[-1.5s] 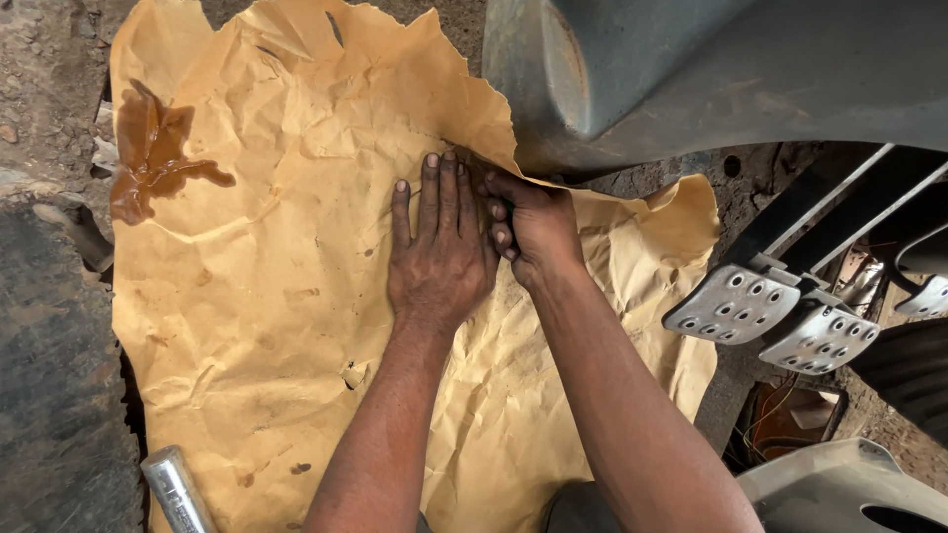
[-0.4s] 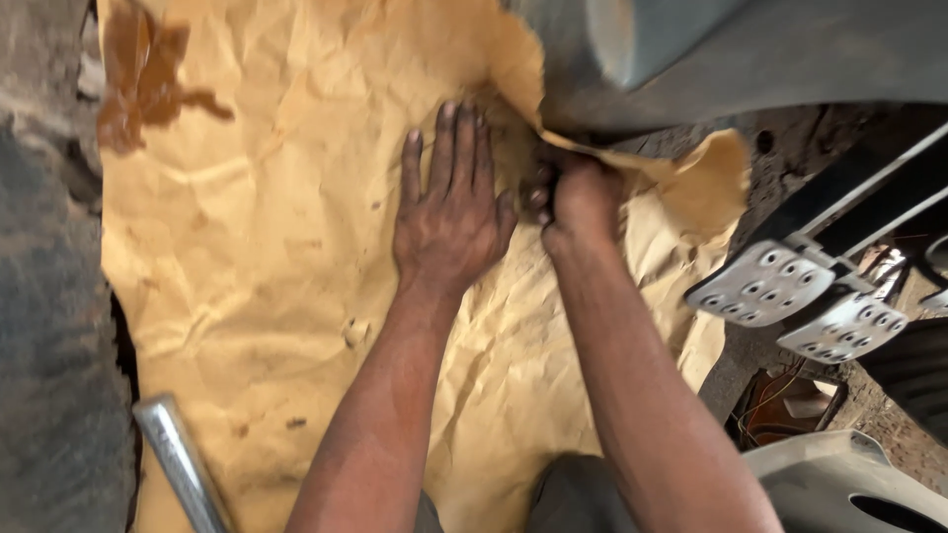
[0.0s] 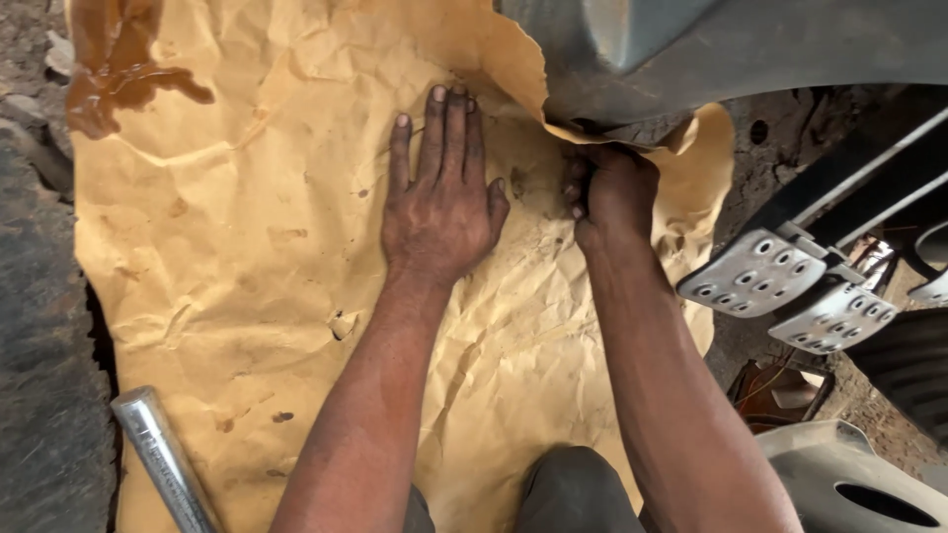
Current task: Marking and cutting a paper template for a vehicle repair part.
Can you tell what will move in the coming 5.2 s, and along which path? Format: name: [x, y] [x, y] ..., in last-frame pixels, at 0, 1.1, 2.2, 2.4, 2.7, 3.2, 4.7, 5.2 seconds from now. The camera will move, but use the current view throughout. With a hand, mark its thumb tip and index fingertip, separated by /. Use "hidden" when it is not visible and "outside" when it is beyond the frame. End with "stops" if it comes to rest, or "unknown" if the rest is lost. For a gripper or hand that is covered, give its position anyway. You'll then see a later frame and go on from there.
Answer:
green-handled utility knife: hidden hidden [647, 197] [646, 208] [654, 151] [683, 146] hidden hidden
left hand: [497, 182]/[467, 103] [498, 185]/[468, 108] [505, 190]/[471, 113] [508, 188]/[479, 115] [571, 216]/[600, 183] [623, 168]/[681, 116] [606, 165]/[675, 118] [601, 166]/[673, 117]
right hand: [587, 143]/[581, 146] [625, 156]/[618, 167] [632, 186]/[638, 186] [627, 202]/[631, 200] [655, 164]/[649, 156] [687, 156]/[668, 153] [645, 163]/[638, 175] [659, 137]/[644, 154]

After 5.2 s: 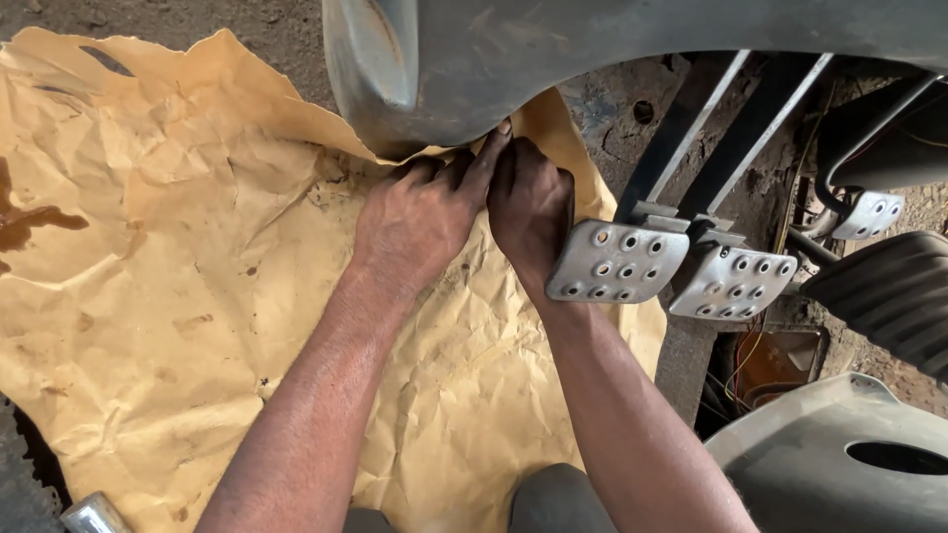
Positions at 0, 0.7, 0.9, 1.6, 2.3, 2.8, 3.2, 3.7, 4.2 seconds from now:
left hand: [455, 185]/[499, 126] [448, 182]/[489, 122] [455, 183]/[485, 128] [479, 168]/[493, 127] [479, 154]/[488, 132] [476, 155]/[484, 140] [472, 163]/[486, 138] [476, 152]/[485, 146] [467, 152]/[479, 144]
right hand: [507, 144]/[505, 162] [490, 165]/[491, 166] [481, 203]/[490, 208] [513, 179]/[518, 181] [496, 174]/[500, 174] [483, 179]/[494, 178] [483, 184]/[494, 189] [465, 192]/[476, 190] [465, 214]/[469, 208]

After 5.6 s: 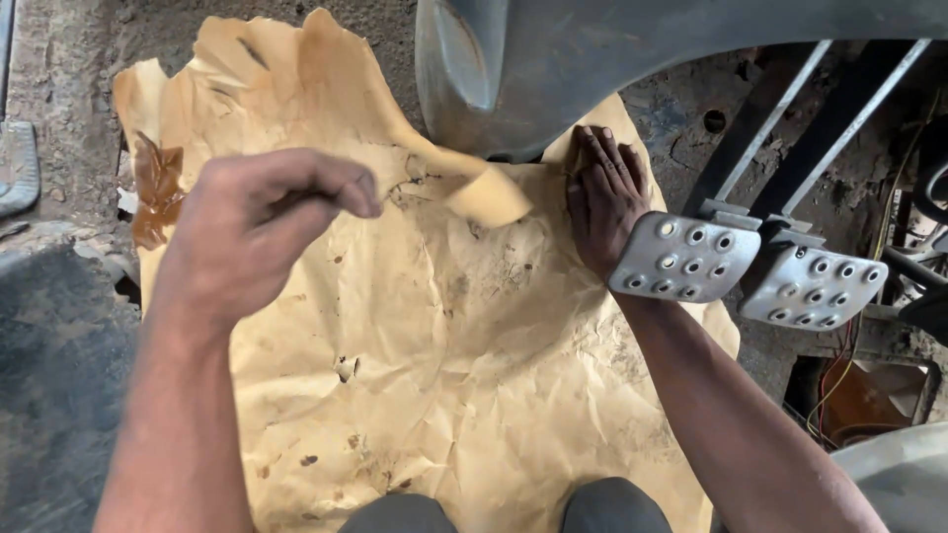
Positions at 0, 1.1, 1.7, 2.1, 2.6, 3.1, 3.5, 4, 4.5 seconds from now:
green-handled utility knife: hidden hidden [388, 214] [384, 156] [378, 111] [384, 83] [391, 87] [404, 95] [412, 145]
left hand: [327, 192]/[355, 183] [422, 154]/[386, 99] [411, 125]/[403, 67] [375, 94]/[397, 62] [385, 83]/[391, 44] [371, 71]/[389, 56] [372, 75]/[385, 62] [377, 83]/[389, 60] [358, 78]/[388, 58]
right hand: [579, 179]/[586, 132] [518, 206]/[525, 206] [390, 195]/[369, 203] [390, 129]/[373, 128] [388, 102]/[370, 110] [396, 82]/[370, 83] [404, 82]/[378, 86] [412, 99]/[393, 94] [419, 147]/[404, 145]

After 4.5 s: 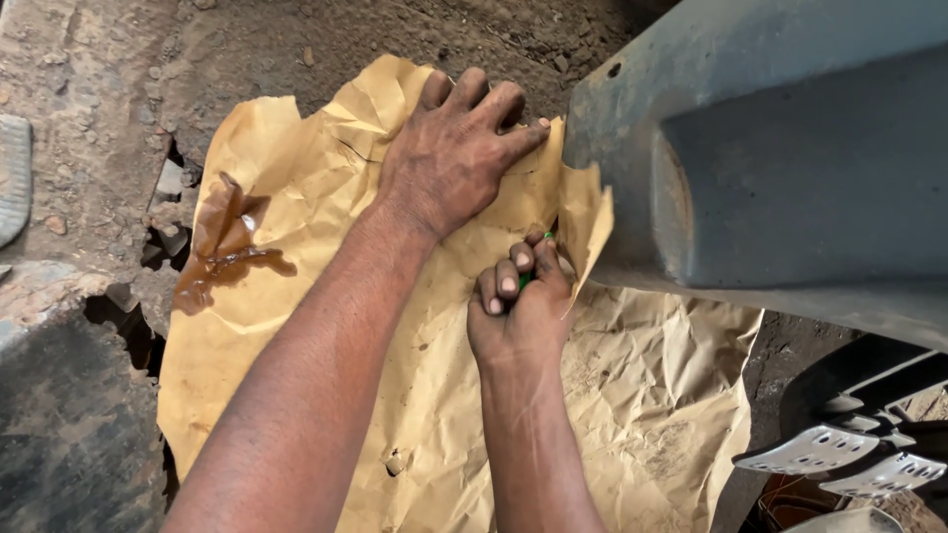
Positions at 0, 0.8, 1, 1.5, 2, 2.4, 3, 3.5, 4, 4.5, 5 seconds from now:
green-handled utility knife: [545, 238] [568, 276] [575, 287] [588, 308] [593, 303] [588, 301] [589, 303] [590, 309] [588, 321] [586, 318] [546, 353]
jagged brown paper offcut: [587, 219] [587, 219] [587, 219] [587, 219] [570, 186] [569, 195] [647, 168] [470, 145] [239, 114] stops
left hand: [497, 145]/[538, 130] [501, 142]/[537, 129] [504, 139]/[541, 128] [490, 196]/[597, 158] [536, 171]/[555, 153] [529, 169]/[556, 167] [565, 129]/[573, 103] [356, 47]/[330, 22] [554, 240]/[551, 167] [560, 255]/[554, 170] [566, 267]/[554, 157]
right hand: [550, 241]/[538, 238] [564, 296]/[553, 296] [576, 303]/[564, 308] [591, 314]/[578, 329] [595, 308]/[580, 335] [590, 305]/[575, 331] [592, 307]/[577, 333] [593, 313]/[579, 339] [589, 329]/[576, 341] [580, 327]/[565, 325] [549, 354]/[551, 348]

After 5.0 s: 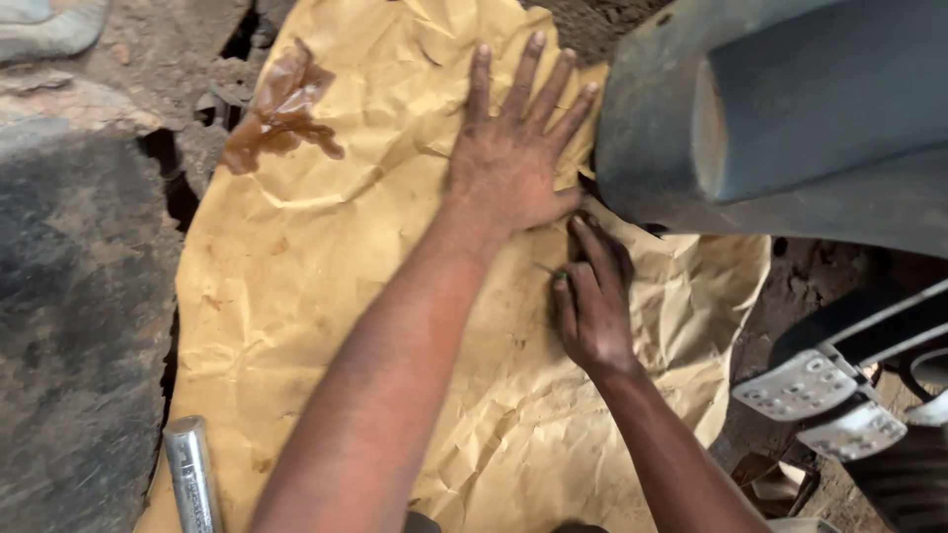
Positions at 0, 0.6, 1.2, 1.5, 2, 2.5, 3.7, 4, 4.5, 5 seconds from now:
green-handled utility knife: [560, 275] [573, 266] [580, 277] [652, 294] [654, 291] [653, 291] [650, 287] [658, 307] [662, 460] [650, 452]
left hand: [590, 195]/[595, 88] [596, 175]/[605, 85] [564, 212]/[544, 106] [571, 213]/[549, 107] [515, 337]/[479, 251] [477, 226]/[419, 123] [563, 250]/[546, 156] [383, 456]/[341, 394] [364, 455]/[339, 401] [370, 459]/[344, 401]
right hand: [564, 274]/[564, 273] [576, 266]/[575, 264] [590, 282]/[601, 264] [658, 297]/[659, 284] [657, 292]/[658, 277] [660, 294]/[659, 284] [657, 287]/[660, 271] [651, 322]/[677, 297] [654, 464]/[670, 444] [649, 457]/[672, 427]

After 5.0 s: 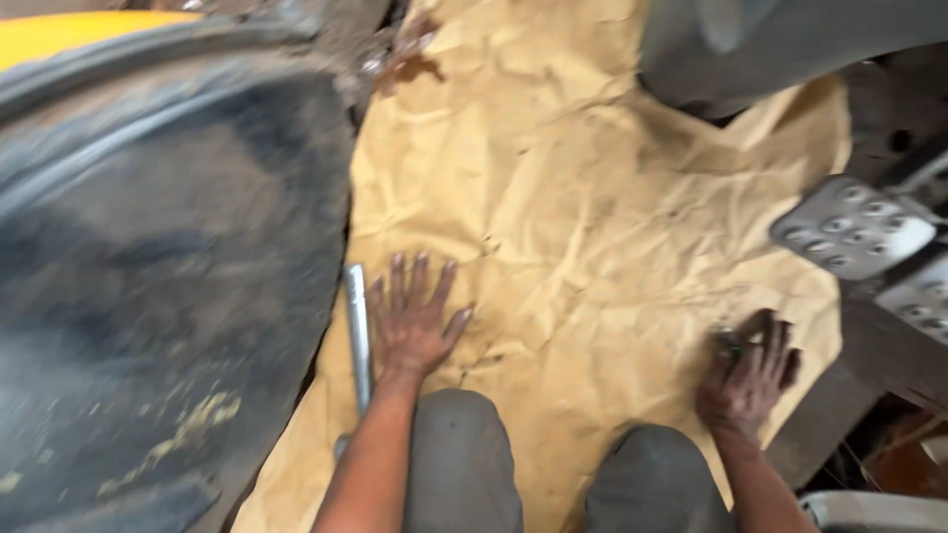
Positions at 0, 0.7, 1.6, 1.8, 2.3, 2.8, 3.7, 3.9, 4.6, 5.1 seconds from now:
green-handled utility knife: [729, 345] [755, 334] [737, 349] [742, 349] [766, 418] outside outside outside outside outside
left hand: [469, 314]/[450, 267] [472, 318]/[451, 267] [468, 317]/[449, 268] [470, 316]/[451, 266] [470, 315]/[453, 264] [471, 380]/[449, 316] [428, 531]/[411, 463] [422, 509]/[405, 444] outside/[419, 487] outside/[425, 516]
right hand: [726, 347]/[755, 323] [738, 352]/[748, 352] [732, 352]/[747, 339] [734, 350]/[749, 336] [759, 422]/[764, 420] outside outside outside outside outside

